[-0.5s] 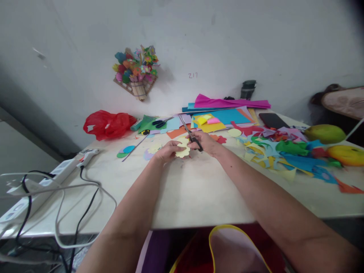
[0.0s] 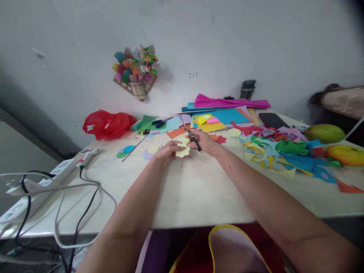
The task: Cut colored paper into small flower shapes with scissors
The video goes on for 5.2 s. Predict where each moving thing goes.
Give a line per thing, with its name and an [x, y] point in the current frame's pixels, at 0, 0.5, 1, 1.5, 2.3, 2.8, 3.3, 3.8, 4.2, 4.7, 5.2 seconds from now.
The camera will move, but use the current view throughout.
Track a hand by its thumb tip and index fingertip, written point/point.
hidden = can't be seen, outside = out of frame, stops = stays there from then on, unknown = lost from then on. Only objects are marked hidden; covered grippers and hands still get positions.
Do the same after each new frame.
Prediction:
black-handled scissors: [189, 134] [189, 136] [188, 137] [188, 137] [192, 135] [190, 141] stops
pale yellow paper flower: [183, 150] [182, 149] [181, 150] [182, 151] [182, 144] [181, 141] stops
left hand: [187, 150]/[184, 150] [186, 150]/[186, 150] [186, 151]/[185, 151] [186, 151]/[186, 150] [185, 146]/[183, 146] [182, 140]/[181, 142] [180, 136]/[176, 140] [179, 136]/[178, 136] [179, 135]/[177, 136] stops
right hand: [188, 146]/[186, 138] [187, 147]/[186, 140] [187, 149]/[186, 141] [188, 149]/[185, 141] [190, 145]/[189, 138] [189, 150]/[188, 143] [185, 150]/[187, 145] stops

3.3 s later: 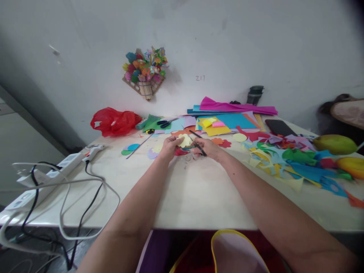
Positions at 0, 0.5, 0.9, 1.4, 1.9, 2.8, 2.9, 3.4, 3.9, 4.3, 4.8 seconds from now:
right hand: [190, 152]/[192, 146] [190, 149]/[193, 147] [189, 151]/[192, 147] [189, 149]/[192, 148] [188, 149]/[192, 148] [186, 149]/[190, 148] [185, 149]/[189, 148] [182, 148]/[188, 149] stops

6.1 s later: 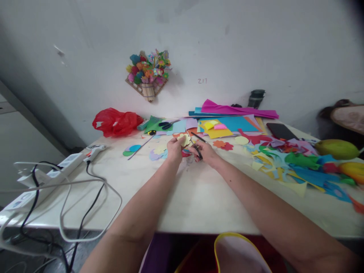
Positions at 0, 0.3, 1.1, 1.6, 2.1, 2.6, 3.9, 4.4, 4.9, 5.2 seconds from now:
black-handled scissors: [193, 146] [194, 146] [194, 146] [194, 146] [194, 146] [193, 146] [202, 137] [201, 137] [205, 137] [201, 138]
pale yellow paper flower: [184, 140] [185, 140] [186, 141] [186, 141] [186, 141] [183, 141] [193, 144] stops
left hand: [187, 136]/[183, 139] [188, 136]/[184, 139] [187, 136]/[183, 140] [187, 136]/[182, 140] [187, 136]/[183, 140] [187, 135]/[183, 138] [188, 134]/[194, 145] [193, 148]/[189, 146] stops
right hand: [186, 150]/[191, 150] [187, 149]/[192, 149] [187, 149]/[191, 150] [187, 150]/[192, 150] [187, 149]/[191, 150] [187, 151]/[191, 150] [195, 146]/[198, 140] [197, 146]/[199, 140] [196, 143]/[201, 138] [197, 148]/[198, 140]

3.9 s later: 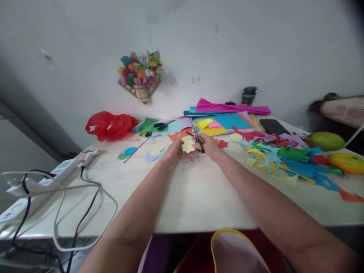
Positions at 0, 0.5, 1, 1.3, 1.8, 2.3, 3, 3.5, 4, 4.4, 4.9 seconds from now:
black-handled scissors: [196, 136] [196, 136] [199, 136] [195, 137] [194, 137] [194, 137] [200, 135] [197, 135] [193, 138] [193, 144] [193, 145]
left hand: [183, 134]/[189, 145] [188, 148]/[184, 146] [185, 145]/[181, 146] [186, 146]/[183, 147] [184, 143]/[183, 146] [185, 141]/[183, 146] [185, 142]/[182, 144] [186, 143]/[183, 145] [186, 142]/[183, 142] stops
right hand: [190, 146]/[193, 139] [191, 145]/[194, 139] [191, 142]/[195, 137] [192, 147]/[192, 140] [192, 148]/[191, 140] [192, 148]/[191, 140] [193, 142]/[197, 138] [191, 144]/[195, 138] [188, 148]/[190, 141] [189, 147]/[191, 148] [189, 148]/[192, 151]

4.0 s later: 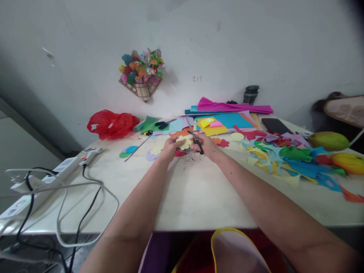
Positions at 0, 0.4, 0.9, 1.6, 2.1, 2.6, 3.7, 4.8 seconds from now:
black-handled scissors: [194, 137] [194, 143] [194, 144] [193, 144] [192, 144] [192, 144] [192, 144] [198, 147]
right hand: [189, 147]/[191, 140] [190, 146]/[192, 147] [190, 147]/[193, 150] [188, 147]/[191, 150] [187, 146]/[191, 148] [186, 146]/[190, 148] [187, 148]/[191, 149] [196, 154]/[197, 153]

